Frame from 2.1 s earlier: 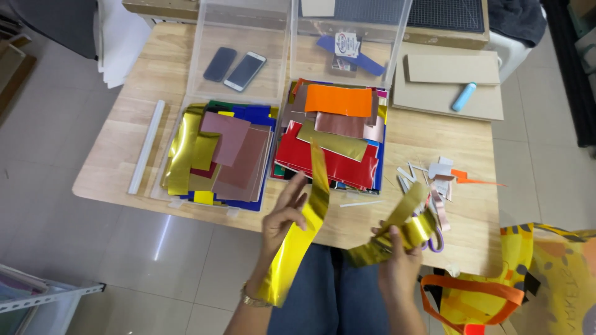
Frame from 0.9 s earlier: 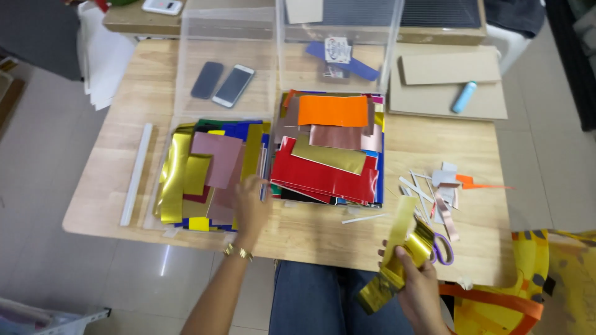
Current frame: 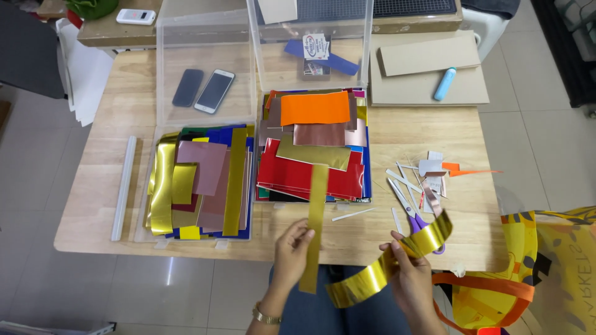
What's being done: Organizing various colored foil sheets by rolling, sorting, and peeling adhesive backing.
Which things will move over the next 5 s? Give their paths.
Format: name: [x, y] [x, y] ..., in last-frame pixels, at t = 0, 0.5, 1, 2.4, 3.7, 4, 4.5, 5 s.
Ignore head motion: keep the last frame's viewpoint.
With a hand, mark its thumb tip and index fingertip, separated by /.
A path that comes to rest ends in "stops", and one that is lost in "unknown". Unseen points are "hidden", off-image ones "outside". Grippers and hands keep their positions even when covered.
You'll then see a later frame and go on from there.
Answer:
matte gold foil strip: [315, 228] [324, 145] [316, 145] stops
curled shiny gold foil strip: [391, 263] [418, 260] [406, 244] [203, 185] stops
purple-handled scissors: [413, 214] [413, 214] [413, 214] [305, 243] [290, 236] stops
pile of paper and foil scraps: [429, 177] [429, 177] [429, 177] [429, 177] [429, 179] [434, 178] [469, 167] [474, 164]
left hand: [313, 232]/[313, 220] [305, 145]/[314, 140] [367, 217]/[370, 204] [304, 257]/[307, 245] [399, 259]/[387, 223] [437, 220]/[423, 171] [466, 206]/[462, 159] [452, 168]/[444, 141]
right hand: [394, 244]/[393, 234] [424, 246]/[424, 238] [398, 240]/[389, 234] [313, 255]/[311, 238] [417, 197]/[449, 178] [447, 180]/[484, 157] [461, 166]/[492, 148] [469, 160]/[479, 160]

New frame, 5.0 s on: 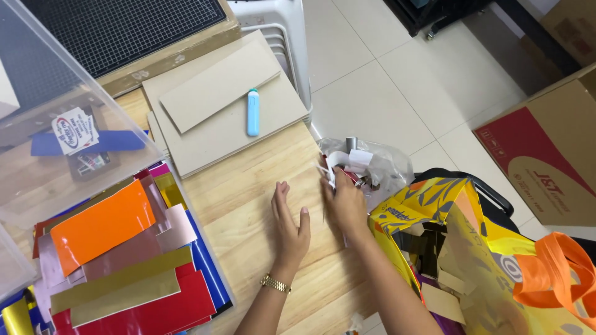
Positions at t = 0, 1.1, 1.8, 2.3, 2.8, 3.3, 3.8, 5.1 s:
pile of paper and foil scraps: [335, 173] [341, 181] [342, 190] [342, 190] [342, 190] [342, 190] hidden hidden
black foil sheet with white backing: hidden hidden hidden hidden [430, 247] [446, 282] outside outside
left hand: [303, 210]/[280, 184] [322, 184]/[310, 165] [324, 186]/[311, 166] [319, 189]/[309, 169] [320, 191]/[310, 170] [306, 194]/[299, 177] outside outside
right hand: [321, 183]/[334, 172] [347, 173]/[355, 174] [362, 165]/[357, 160] [498, 268]/[484, 295] [419, 262]/[437, 274] [462, 312]/[462, 301] outside outside

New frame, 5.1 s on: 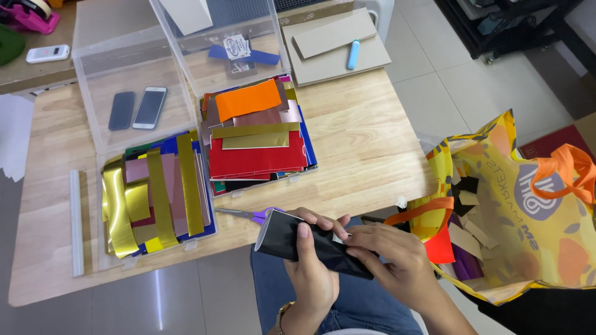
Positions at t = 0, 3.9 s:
black foil sheet with white backing: [315, 245] [346, 224]
left hand: [304, 225]/[317, 225] [348, 240]/[355, 219]
right hand: [349, 251]/[346, 244] [356, 220]/[356, 224]

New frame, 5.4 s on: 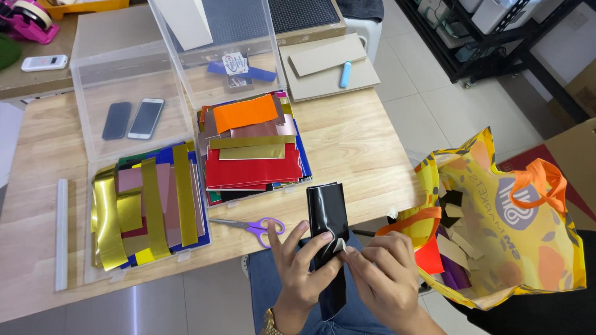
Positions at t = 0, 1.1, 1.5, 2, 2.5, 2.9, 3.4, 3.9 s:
black foil sheet with white backing: [329, 247] [242, 268] [252, 268] [291, 258] [304, 266] [307, 262] [306, 251] [307, 222]
small piece of white tape: [340, 246] [400, 214] [396, 217] hidden hidden hidden hidden hidden
left hand: [344, 250]/[342, 257] [248, 268]/[244, 257] [257, 256]/[245, 249] [282, 268]/[297, 228] [286, 265]/[305, 252] [278, 246]/[288, 247] [263, 245]/[262, 225] [247, 227]/[245, 205]
right hand: [347, 250]/[350, 253] [407, 211]/[408, 216] [405, 209]/[405, 219] [360, 234]/[356, 240] [311, 279]/[323, 281] [324, 270]/[320, 274] [348, 250]/[338, 244] [344, 236]/[348, 243]

